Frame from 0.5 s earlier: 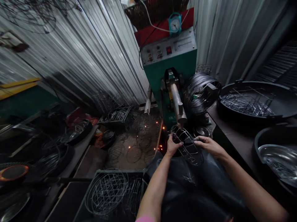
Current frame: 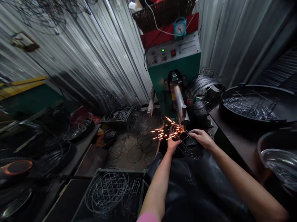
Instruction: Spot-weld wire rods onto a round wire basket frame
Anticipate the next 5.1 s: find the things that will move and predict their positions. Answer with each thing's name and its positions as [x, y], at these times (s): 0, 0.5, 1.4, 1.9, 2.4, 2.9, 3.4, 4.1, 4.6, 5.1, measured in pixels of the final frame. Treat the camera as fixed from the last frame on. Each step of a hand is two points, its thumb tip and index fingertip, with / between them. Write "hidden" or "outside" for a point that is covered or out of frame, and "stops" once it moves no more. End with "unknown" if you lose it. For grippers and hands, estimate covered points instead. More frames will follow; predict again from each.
left hand: [182, 140]/[176, 134] [182, 140]/[176, 135] [179, 139]/[177, 138] [180, 140]/[179, 140] [180, 139]/[180, 141] [178, 138]/[182, 145] unknown
right hand: [188, 134]/[188, 135] [189, 135]/[190, 137] [188, 135]/[187, 136] [193, 141]/[193, 141] [191, 139]/[191, 139] [190, 137]/[190, 138] [189, 136]/[189, 135] [191, 143]/[192, 145] [192, 142]/[191, 143] [194, 145]/[194, 146]

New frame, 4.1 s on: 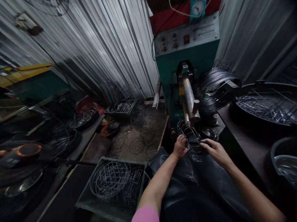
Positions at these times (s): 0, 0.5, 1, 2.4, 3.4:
left hand: [189, 147]/[189, 141] [191, 147]/[189, 140] [190, 146]/[188, 139] [192, 143]/[186, 135] [191, 140]/[184, 134]

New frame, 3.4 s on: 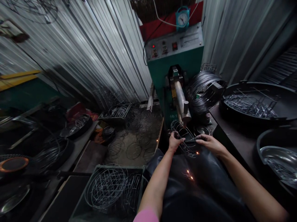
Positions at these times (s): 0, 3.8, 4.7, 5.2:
round wire basket frame: [184, 139] [108, 185] stops
left hand: [185, 139]/[179, 134] [107, 212]/[104, 210] [165, 153]/[162, 153] [162, 153]/[164, 151]
right hand: [194, 139]/[194, 139] [203, 159]/[203, 158] unknown

